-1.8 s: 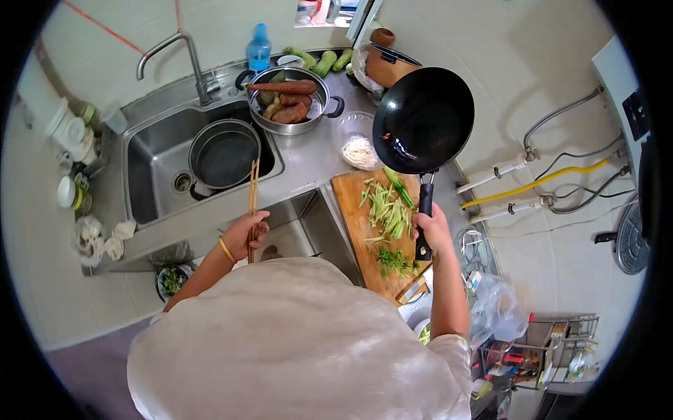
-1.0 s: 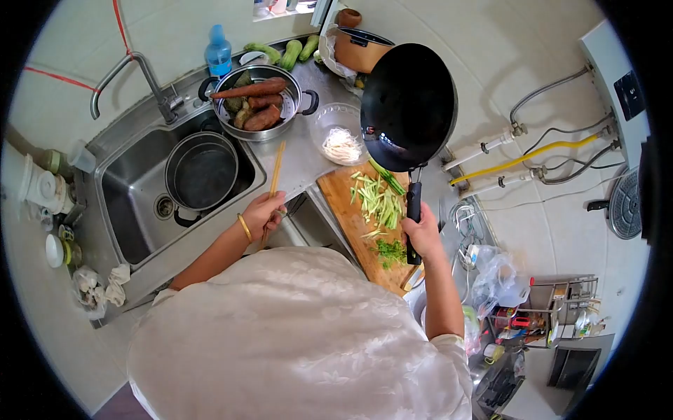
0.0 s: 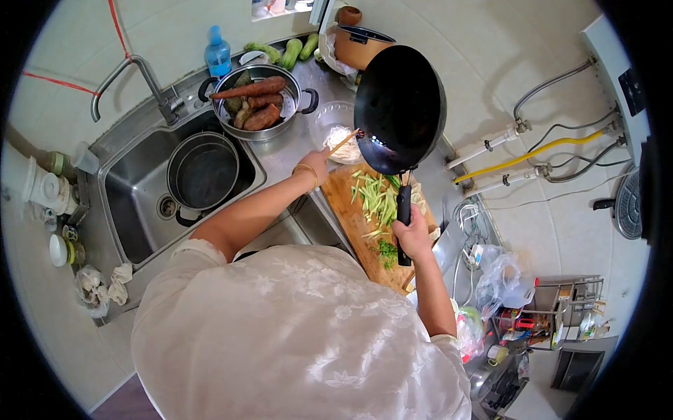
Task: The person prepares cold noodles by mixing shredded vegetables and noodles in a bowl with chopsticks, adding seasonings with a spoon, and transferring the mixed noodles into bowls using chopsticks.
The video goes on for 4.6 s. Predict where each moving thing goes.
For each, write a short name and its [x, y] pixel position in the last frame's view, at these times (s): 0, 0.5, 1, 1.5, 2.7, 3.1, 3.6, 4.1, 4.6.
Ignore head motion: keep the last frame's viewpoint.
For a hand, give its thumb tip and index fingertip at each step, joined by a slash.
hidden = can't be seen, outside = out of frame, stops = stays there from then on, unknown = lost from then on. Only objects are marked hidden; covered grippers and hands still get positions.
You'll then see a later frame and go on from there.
black wok: [400, 110] [397, 110] [402, 110] [392, 98] [381, 94] [377, 96] [374, 102] [371, 109] [257, 121]
pair of wooden chopsticks: [331, 152] [331, 152] [342, 154] [347, 152] [347, 154] [346, 156] [340, 160] [330, 166] [215, 195]
left hand: [323, 161]/[326, 149] [324, 162]/[326, 146] [335, 168]/[335, 152] [340, 167]/[340, 151] [340, 169]/[341, 152] [338, 171]/[339, 152] [331, 177]/[332, 158] [322, 178]/[322, 163] [215, 217]/[207, 191]
right hand: [393, 223]/[398, 213] [391, 223]/[396, 212] [392, 220]/[397, 211] [388, 218]/[396, 204] [382, 221]/[394, 204] [381, 223]/[391, 205] [380, 226]/[390, 208] [382, 227]/[387, 210] [318, 238]/[313, 222]

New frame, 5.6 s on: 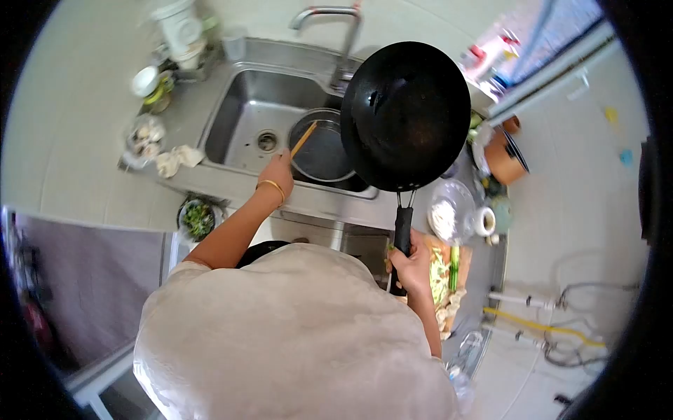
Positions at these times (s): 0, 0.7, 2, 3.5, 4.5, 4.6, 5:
black wok: [406, 117] [518, 214] [510, 203] [497, 205] stops
pair of wooden chopsticks: [293, 151] [465, 195] [486, 194] [461, 201] [456, 210] [457, 210] [448, 205]
left hand: [286, 168]/[284, 148] [459, 197]/[469, 191] [479, 198]/[492, 186] [452, 205]/[463, 195] [448, 213]/[459, 204] [451, 212]/[462, 202] [442, 208]/[452, 199]
right hand: [392, 250]/[395, 229] [466, 311]/[480, 296] [458, 305]/[471, 292] [446, 305]/[463, 290] stops

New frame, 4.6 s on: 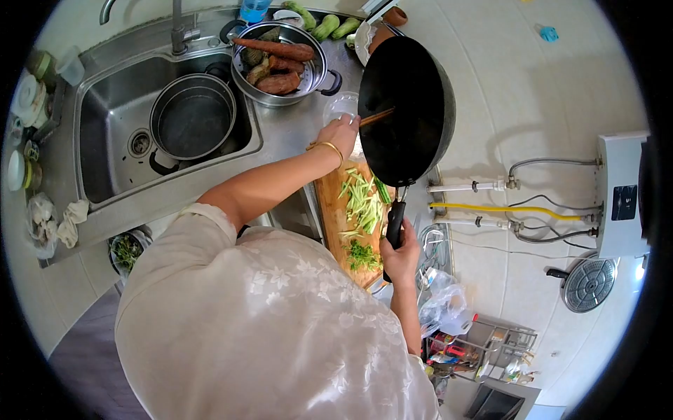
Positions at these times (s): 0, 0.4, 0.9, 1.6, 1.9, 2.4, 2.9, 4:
black wok: [406, 112] [403, 112] [397, 121] [359, 135] [339, 135] [358, 133] [362, 135] [426, 122]
pair of wooden chopsticks: [353, 127] [341, 125] [326, 132] [273, 157] [234, 163] [265, 147] [228, 152] [334, 151]
left hand: [347, 132]/[357, 117] [336, 131]/[344, 117] [325, 136]/[327, 127] [269, 165]/[273, 146] [232, 173]/[231, 155] [258, 157]/[265, 138] [222, 162]/[224, 146] [323, 159]/[330, 147]
right hand: [385, 239]/[400, 217] [383, 238]/[399, 215] [377, 241]/[390, 220] [361, 258]/[368, 233] [352, 256]/[356, 231] [362, 253]/[367, 229] [363, 254]/[368, 229] [380, 227]/[402, 210]

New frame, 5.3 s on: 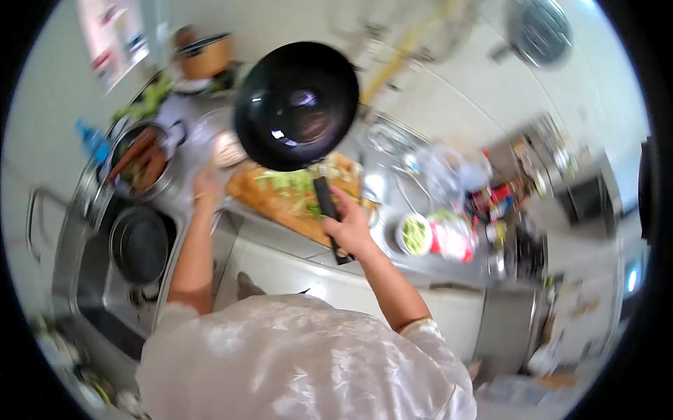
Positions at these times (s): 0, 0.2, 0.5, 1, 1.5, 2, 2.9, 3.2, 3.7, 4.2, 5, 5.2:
black wok: [297, 106] [352, 153] [451, 248] [520, 294] [539, 261] [535, 244] [530, 251] stops
pair of wooden chopsticks: [212, 178] [221, 176] [306, 205] [447, 212] [490, 230] [505, 264] [441, 287] [447, 247] [415, 218] [365, 156] [233, 104] [232, 112]
small white bowl: [413, 235] [413, 235] [413, 235] [413, 235] [413, 235] [413, 235] [413, 235] [415, 235] [405, 231] [360, 181] [213, 133] [215, 129]
noodles topped with cucumber shreds: [413, 235] [413, 235] [413, 235] [413, 235] [413, 235] [413, 235] [413, 235] [415, 236] [403, 233] [356, 184] [221, 142] [222, 141]
left hand: [213, 169]/[215, 165] [220, 189]/[219, 181] [310, 210]/[310, 205] [448, 208]/[448, 209] [493, 226]/[490, 224] [510, 255]/[507, 254] [443, 283]/[446, 275] [426, 259]/[418, 254] [398, 226]/[406, 226] [354, 189]/[349, 166] [200, 126]/[192, 116] [206, 124]/[197, 113]
right hand: [326, 224]/[330, 190] [408, 271]/[400, 244] [485, 342]/[481, 323] [522, 323]/[520, 319] [542, 280]/[541, 279] [538, 263]/[538, 261] [466, 295]/[468, 284] [461, 240]/[452, 243] [440, 217]/[426, 211] [404, 154]/[386, 147] [247, 99]/[244, 97] [240, 112]/[235, 107]

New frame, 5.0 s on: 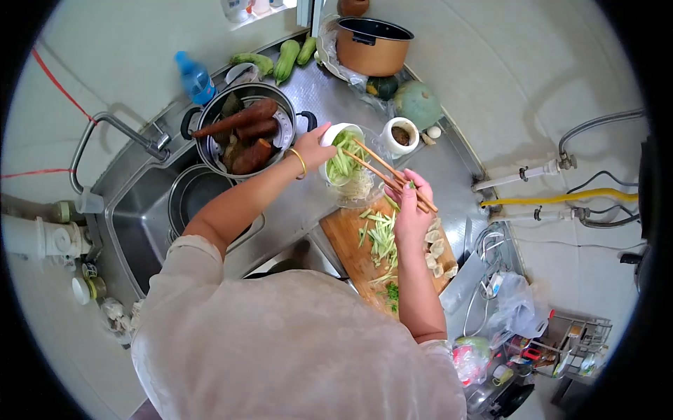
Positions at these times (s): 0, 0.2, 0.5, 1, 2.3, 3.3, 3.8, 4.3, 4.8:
pair of wooden chopsticks: [389, 174] [381, 176] [380, 185] [391, 180] [413, 190] [426, 299] [415, 292] [392, 181] hidden
small white bowl: [343, 153] [348, 150] [351, 140] [341, 135] [287, 200] stops
chopped green herbs: [392, 295] [392, 295] [392, 295] [392, 295] [392, 295] [406, 296] [403, 289] [355, 159] [330, 153]
left hand: [333, 151]/[328, 124] [341, 151]/[337, 126] [347, 144]/[349, 118] [335, 132]/[338, 102] [266, 194]/[263, 190] [399, 296]/[412, 285] [405, 294]/[406, 287] [358, 177]/[357, 161] [371, 240]/[377, 230]
right hand: [409, 184]/[406, 173] [391, 183]/[388, 171] [383, 186]/[379, 178] [406, 184]/[400, 178] [431, 186]/[425, 181] [410, 311]/[429, 296] [409, 301]/[419, 293] [384, 196]/[386, 182] [399, 252]/[412, 243]

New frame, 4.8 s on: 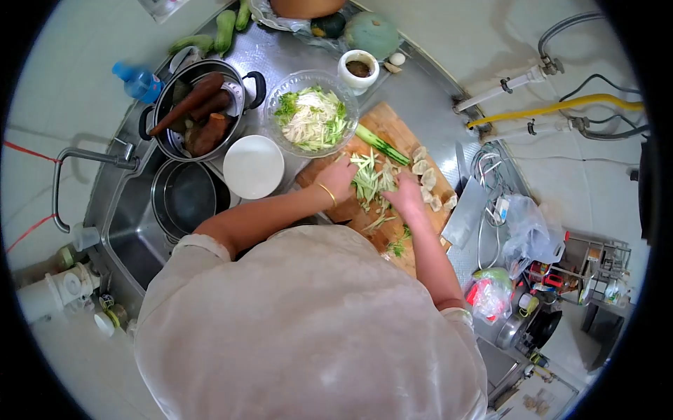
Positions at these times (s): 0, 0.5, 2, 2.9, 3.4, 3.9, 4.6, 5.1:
pair of wooden chopsticks: hidden hidden [340, 116] [350, 133] [325, 103] [370, 96] [383, 116] [353, 107]
bunch of shredded cucumber: [371, 180] [370, 168] [309, 111] [311, 116] [310, 127] [310, 125] [306, 123] [312, 121]
left hand: [351, 185]/[354, 173] [366, 179]/[374, 174] [285, 130]/[275, 106] [277, 127]/[271, 106] [274, 128]/[270, 108] [275, 127]/[276, 124] [272, 125]/[272, 110] [269, 122]/[271, 110]
right hand: [385, 192]/[397, 179] [367, 189]/[380, 172] [364, 82]/[356, 89] [371, 123]/[361, 126] [313, 94]/[314, 95] [378, 82]/[375, 86] [390, 94]/[383, 97] [386, 99]/[377, 104]

